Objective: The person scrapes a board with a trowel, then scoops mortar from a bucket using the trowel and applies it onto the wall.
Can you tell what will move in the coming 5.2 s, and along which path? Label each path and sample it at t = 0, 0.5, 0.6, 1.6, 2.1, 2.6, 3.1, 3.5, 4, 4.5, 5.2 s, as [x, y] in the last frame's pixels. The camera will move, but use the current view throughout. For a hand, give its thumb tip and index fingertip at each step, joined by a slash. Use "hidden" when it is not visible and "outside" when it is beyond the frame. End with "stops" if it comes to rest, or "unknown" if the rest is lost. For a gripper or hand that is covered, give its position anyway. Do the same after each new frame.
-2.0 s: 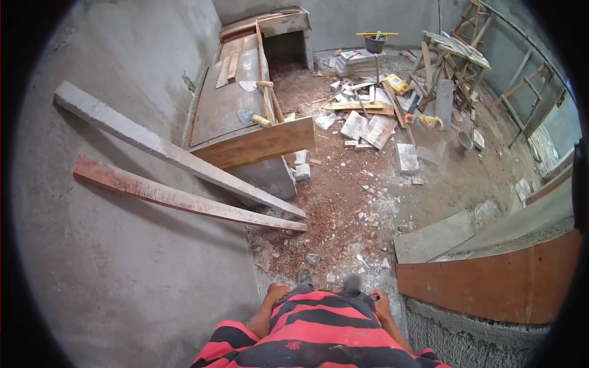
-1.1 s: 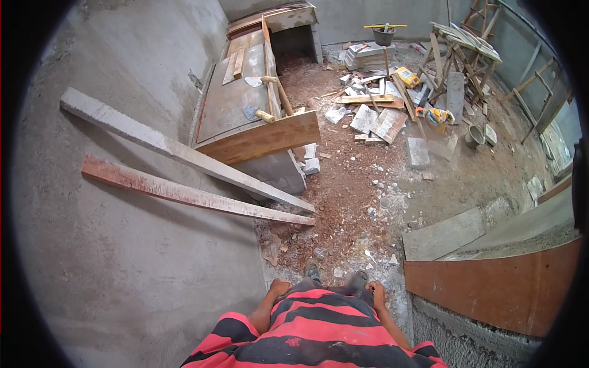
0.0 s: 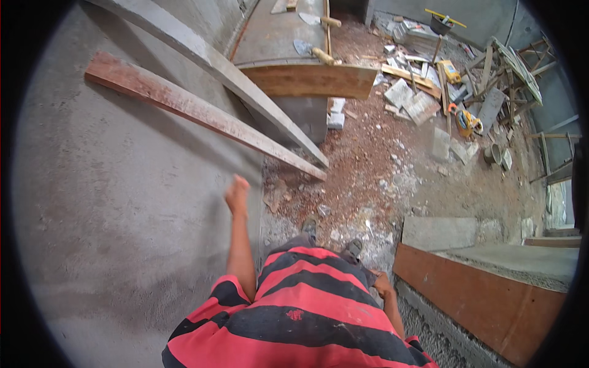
long grey board: [225, 72] [225, 72] [225, 72] [223, 123] [267, 42] [430, 31] [425, 44] [424, 45] [412, 35] [397, 40] [380, 19]
steel trowel with pale wooden handle: [312, 52] [312, 52] [312, 52] [292, 62] [422, 242] hidden hidden hidden hidden [483, 8] [381, 118]
left hand: [236, 176]/[245, 181] [183, 86]/[180, 76] [180, 57]/[153, 60] [127, 89]/[117, 89] [244, 6]/outside [461, 25]/[451, 21] [470, 22]/[454, 14] [469, 25]/[453, 16] [454, 10]/[438, 1] outside outside
right hand: [368, 278]/[366, 272] [372, 232]/[372, 233] [348, 194]/[355, 190] [300, 88]/[307, 80] [408, 253]/[407, 255] unknown

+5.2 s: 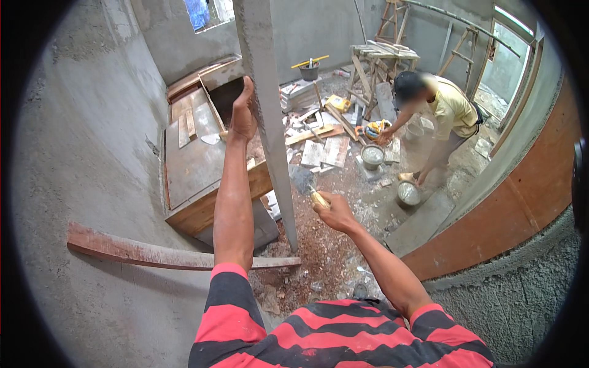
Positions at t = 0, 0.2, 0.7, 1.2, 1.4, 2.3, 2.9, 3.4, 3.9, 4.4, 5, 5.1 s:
long grey board: [269, 115] [269, 111] [267, 104] [261, 133] [265, 156] [256, 173] [171, 215] [241, 211] stops
reddish-brown stained board: [184, 259] [184, 259] [184, 259] [184, 259] [184, 259] [184, 259] [184, 259] [180, 258] [252, 216] [323, 132] [349, 249] [348, 251]
steel trowel with pale wooden handle: [309, 187] [332, 127] [306, 110] [280, 95] [282, 142] [279, 192] [358, 260] [400, 294] [403, 295] [411, 311] [412, 270] [408, 263]
left hand: [245, 77]/[275, 83] [252, 75]/[276, 82] [256, 66]/[268, 69] [223, 67]/[247, 73] [235, 62]/[249, 68] [215, 75]/[217, 89] [123, 171]/[116, 199] [94, 233]/[90, 255] [167, 190]/[148, 161] [277, 54]/[264, 46] [375, 263]/[379, 241] [375, 268]/[377, 245]
right hand: [317, 203]/[316, 197] [341, 154]/[342, 140] outside [304, 113]/[298, 101] [307, 158]/[301, 148] [286, 207]/[287, 200] [417, 305]/[421, 305] [400, 294]/[402, 298] [403, 299]/[405, 301] [409, 314]/[411, 315] [410, 281]/[411, 281] [406, 276]/[407, 275]

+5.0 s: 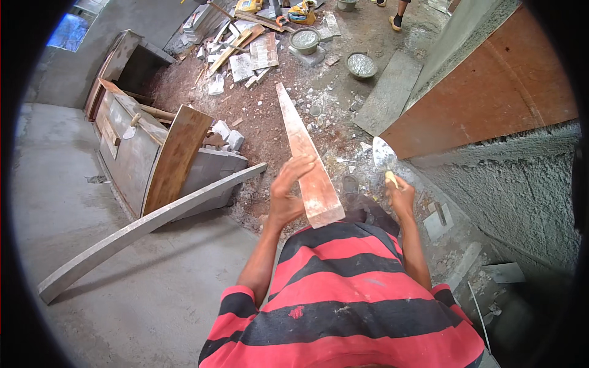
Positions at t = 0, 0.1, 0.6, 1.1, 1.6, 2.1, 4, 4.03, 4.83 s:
long grey board: [152, 221] [152, 221] [152, 221] [152, 221] [152, 221] [152, 221] [188, 222] [186, 222] [190, 225]
reddish-brown stained board: [306, 161] [306, 163] [296, 138] [278, 127] [152, 176] [173, 269] [209, 210] stops
steel trowel with pale wooden handle: [387, 164] [378, 159] [356, 168] [364, 168] [370, 167] [377, 155] [255, 173] [252, 178] [247, 187]
left hand: [322, 191]/[315, 164] [325, 196]/[314, 170] [300, 162]/[278, 141] [289, 150]/[271, 128] [72, 208]/[86, 178] [97, 340]/[111, 335] [100, 288]/[95, 297] [100, 287]/[95, 296] [95, 293]/[95, 301]
right hand: [387, 179]/[390, 176] [380, 176]/[382, 171] [361, 183]/[365, 176] [369, 184]/[372, 178] [372, 180]/[375, 176] [383, 167]/[387, 163] [263, 182]/[263, 178] [261, 186]/[260, 181] [263, 174]/[253, 179]

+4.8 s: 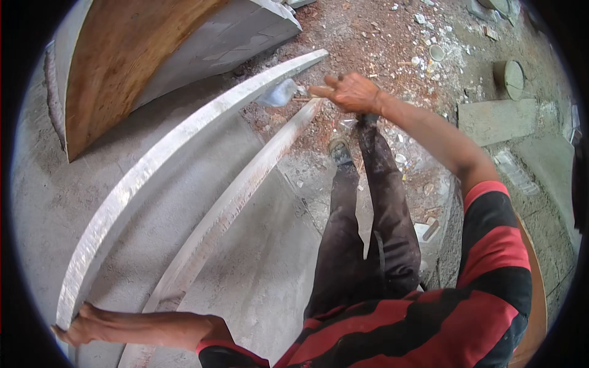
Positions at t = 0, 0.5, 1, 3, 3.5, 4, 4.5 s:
long grey board: [161, 152] [186, 167] [211, 181] [162, 206] hidden hidden outside
steel trowel with pale wooden handle: [294, 93] [354, 55] [292, 84] [284, 66] [54, 309] [458, 178] [458, 179]
right hand: [337, 92]/[313, 87] [362, 71]/[363, 64] [312, 112]/[303, 91] [308, 78]/[302, 70] [89, 341]/[81, 300] [449, 191]/[449, 192] [412, 225]/[411, 226]

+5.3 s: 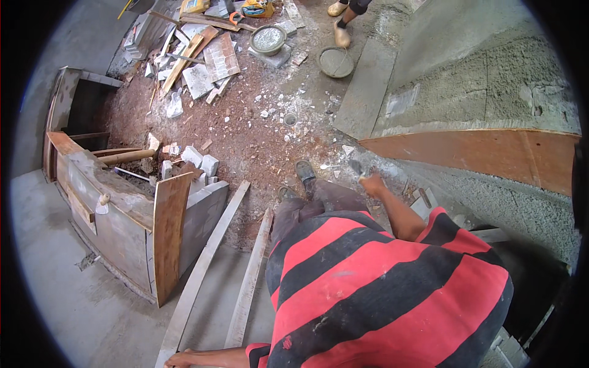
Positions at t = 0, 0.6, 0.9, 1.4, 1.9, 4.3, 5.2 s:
long grey board: [201, 269] [213, 247] stops
steel trowel with pale wooden handle: [359, 171] [356, 192] [356, 201] hidden hidden hidden [344, 111]
left hand: [166, 355]/[171, 358] [267, 244]/[263, 252] [257, 237]/[251, 244] [258, 193]/[260, 194] [253, 176]/[249, 176] unknown
right hand: [359, 181]/[367, 187] [358, 203]/[365, 203] [353, 206]/[358, 210] [347, 218]/[350, 220] [348, 199]/[353, 202] [328, 206]/[331, 212] [341, 122]/[338, 129]

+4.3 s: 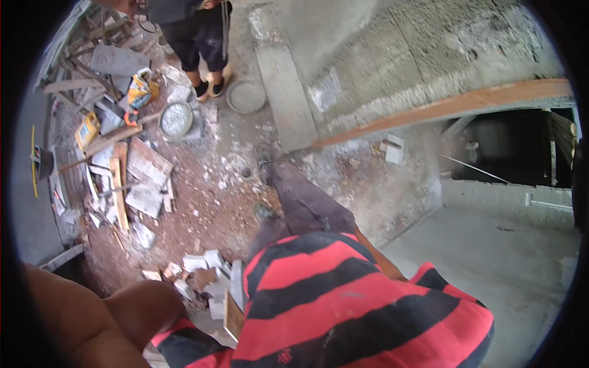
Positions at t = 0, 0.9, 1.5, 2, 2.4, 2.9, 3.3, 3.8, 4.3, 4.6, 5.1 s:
steel trowel with pale wooden handle: hidden [292, 138] [252, 119] [221, 106] [247, 92] [234, 97] [237, 92] [254, 103] [257, 67] [240, 93] [278, 108]
right hand: [334, 218]/[338, 219] [298, 151]/[300, 159] [167, 165]/[163, 172] [222, 95]/[212, 99] [239, 83]/[232, 89] [234, 94]/[226, 95] [235, 82]/[231, 81] [262, 92]/[258, 92] [259, 67]/[255, 69] [240, 90]/[236, 89] [290, 97]/[283, 98]

